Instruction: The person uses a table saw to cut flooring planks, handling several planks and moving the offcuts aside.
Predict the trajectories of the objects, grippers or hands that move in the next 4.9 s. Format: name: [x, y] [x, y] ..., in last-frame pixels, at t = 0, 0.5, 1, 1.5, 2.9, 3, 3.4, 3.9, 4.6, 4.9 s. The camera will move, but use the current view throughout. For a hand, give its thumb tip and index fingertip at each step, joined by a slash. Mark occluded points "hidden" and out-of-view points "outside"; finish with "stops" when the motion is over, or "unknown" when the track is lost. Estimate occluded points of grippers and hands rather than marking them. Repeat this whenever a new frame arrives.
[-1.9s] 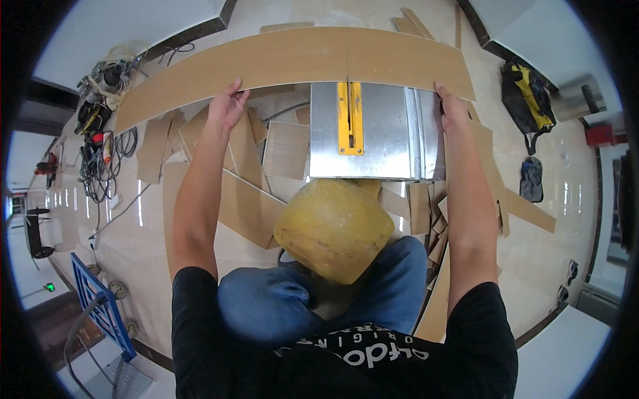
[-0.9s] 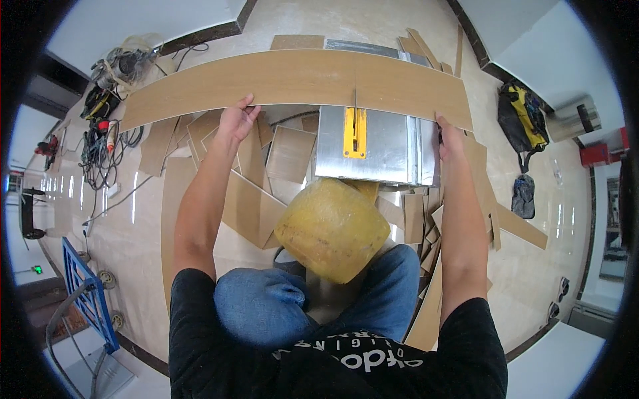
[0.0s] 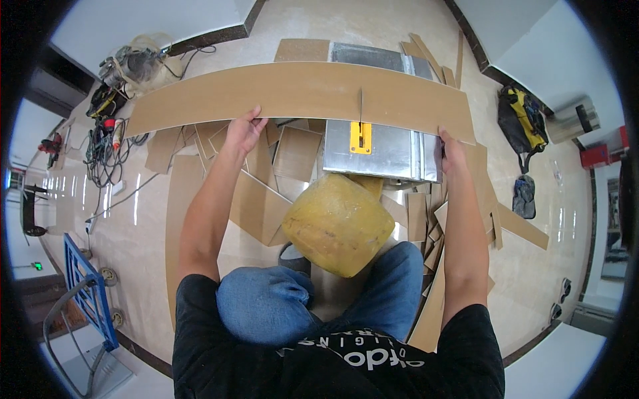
long wood-look flooring plank: [303, 90] [304, 97] [301, 102] [300, 108] [220, 156] [211, 175] [154, 241] stops
long wood-look flooring plank: [430, 311] [430, 311] [430, 311] [430, 311] [430, 311] [430, 311] [430, 311] [430, 311] [430, 311] [475, 259]
short rectangular plank offcut: hidden hidden hidden hidden [432, 179] [456, 210] [506, 283] [486, 289] stops
small narrow plank scrap: hidden hidden hidden hidden hidden hidden hidden [452, 293] [479, 297] [481, 313]
left hand: [257, 106]/[257, 102] [256, 112]/[257, 110] [253, 120]/[253, 116] [253, 126]/[252, 122] [204, 178]/[207, 167] [187, 199]/[190, 198] [172, 243]/[174, 243] [187, 230]/[189, 229] [170, 230]/[171, 228] [166, 235]/[167, 232]
right hand: [442, 126]/[440, 126] [443, 135]/[441, 135] [441, 140]/[440, 141] [442, 147]/[440, 149] [467, 205]/[464, 200] [488, 230]/[484, 224] [498, 303]/[498, 300] [472, 297]/[466, 295] [475, 305]/[475, 308] [451, 295]/[455, 300]

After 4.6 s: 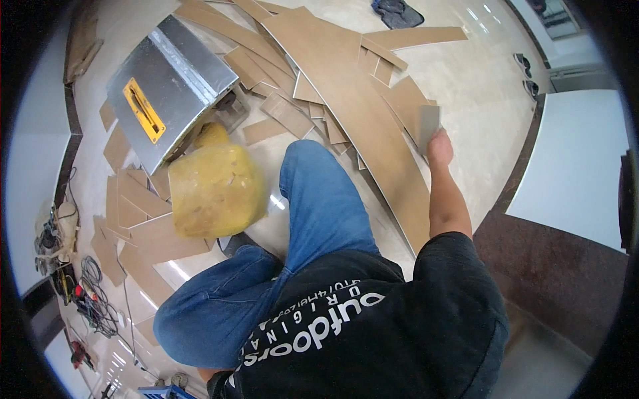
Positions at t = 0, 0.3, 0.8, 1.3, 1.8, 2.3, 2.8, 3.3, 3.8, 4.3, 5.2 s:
long wood-look flooring plank: [354, 105] [346, 99] [339, 125] hidden hidden hidden [79, 119] [109, 118] [111, 116] stops
small narrow plank scrap: [429, 126] [446, 138] [446, 138] [446, 138] [446, 138] hidden hidden hidden hidden hidden hidden
left hand: [157, 308]/[158, 306] [159, 314]/[159, 311] [120, 281]/[118, 274] [96, 252]/[87, 225] [83, 226]/[75, 178] unknown
right hand: [431, 135]/[435, 138] [400, 146]/[410, 146] [418, 148]/[422, 162] [588, 76]/[576, 64] unknown

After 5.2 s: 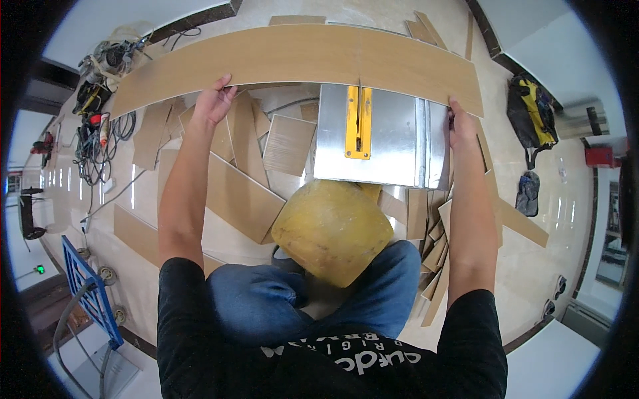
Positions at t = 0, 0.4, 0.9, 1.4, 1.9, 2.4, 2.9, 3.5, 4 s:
long wood-look flooring plank: [302, 54] [300, 62] [296, 72] [296, 83] [291, 93] [290, 101] [287, 109] [230, 115] [183, 181]
short rectangular plank offcut: hidden hidden hidden hidden hidden hidden hidden [427, 144] [492, 265]
left hand: [226, 75]/[225, 72] [225, 83]/[225, 79] [224, 94]/[225, 91] [222, 105]/[222, 101] [220, 116]/[221, 113] [218, 124]/[220, 119] [219, 130]/[219, 123] [214, 139]/[216, 131] [160, 216]/[156, 196]
right hand: [451, 99]/[452, 98] [451, 106]/[454, 103] [455, 116]/[453, 115] [455, 128]/[454, 128] [452, 140]/[453, 138] [456, 146]/[453, 152] [457, 153]/[455, 161] [454, 173]/[452, 177] [509, 273]/[507, 265]

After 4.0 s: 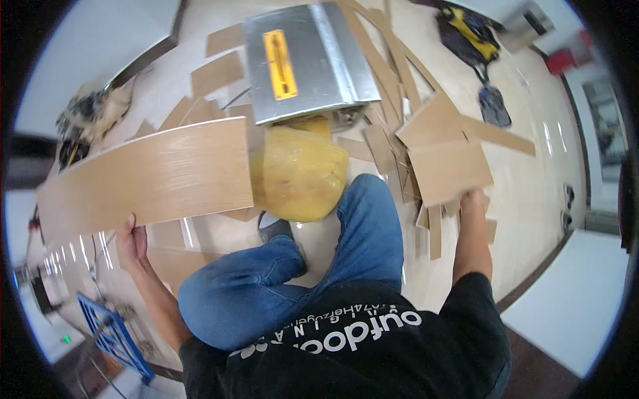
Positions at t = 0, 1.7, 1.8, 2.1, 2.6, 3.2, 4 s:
long wood-look flooring plank: [145, 180] [146, 101] [149, 101] [178, 86] [191, 82] [187, 81] [185, 82]
short rectangular plank offcut: [451, 172] [425, 188] stops
left hand: [130, 214]/[125, 200] [117, 157]/[119, 151] [120, 152]/[121, 146] [140, 124]/[141, 122] [149, 121]/[149, 120] [144, 120]/[146, 118] [143, 121]/[145, 119]
right hand: [476, 178]/[472, 174] [184, 96]/[178, 81] [189, 91]/[184, 77] [224, 68]/[222, 59] [232, 65]/[230, 58] stops

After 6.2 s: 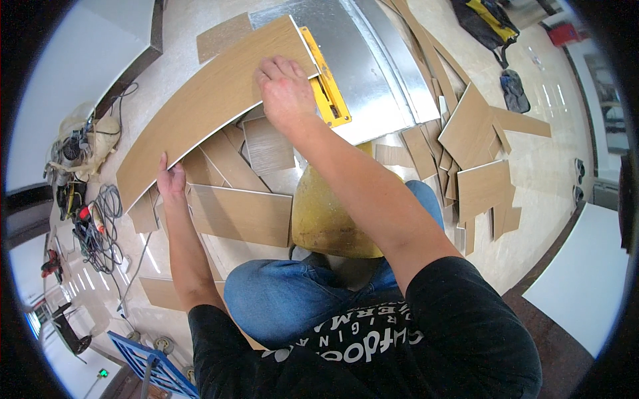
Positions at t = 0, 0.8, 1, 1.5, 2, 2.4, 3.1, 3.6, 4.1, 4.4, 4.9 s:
long wood-look flooring plank: [208, 101] [213, 107] [214, 109] [216, 112] [218, 117] [219, 121] [223, 125] [223, 130] [225, 132] [228, 135] [229, 139]
left hand: [163, 154]/[164, 149] [166, 161]/[167, 156] [167, 164]/[168, 158] [168, 166]/[169, 160] [169, 169]/[170, 162] unknown
right hand: [267, 86]/[265, 71] [271, 94]/[267, 79] [273, 97]/[268, 81] [276, 101]/[268, 86] [278, 107]/[270, 90] [279, 112]/[272, 94] [283, 121]/[276, 104] [284, 127]/[278, 109] [285, 133]/[280, 114] [286, 137]/[281, 118] [288, 145]/[284, 123]

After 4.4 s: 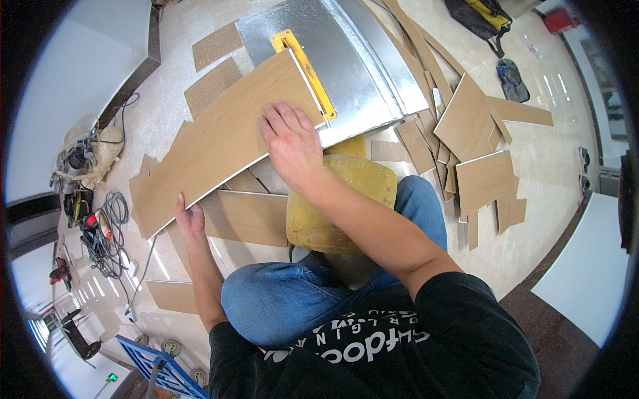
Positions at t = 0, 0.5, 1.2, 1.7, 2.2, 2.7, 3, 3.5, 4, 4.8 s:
long wood-look flooring plank: [222, 139] [223, 142] [216, 167] [214, 273] [209, 300] [166, 299] [145, 277] [183, 332] [257, 397] outside
left hand: [178, 195]/[179, 187] [180, 200]/[180, 191] [174, 226]/[173, 213] [169, 269]/[166, 250] [175, 277]/[174, 261] [150, 292]/[144, 278] [157, 261]/[153, 256] [201, 303]/[203, 299] [285, 372]/[284, 369] [286, 330]/[286, 333]
right hand: [273, 137]/[267, 119] [275, 144]/[270, 123] [288, 196]/[272, 170] [335, 148]/[305, 169] [325, 168]/[319, 175] [293, 186]/[287, 186] [215, 206]/[221, 194] [278, 232]/[280, 228] [246, 241]/[245, 235] [321, 239]/[316, 235]

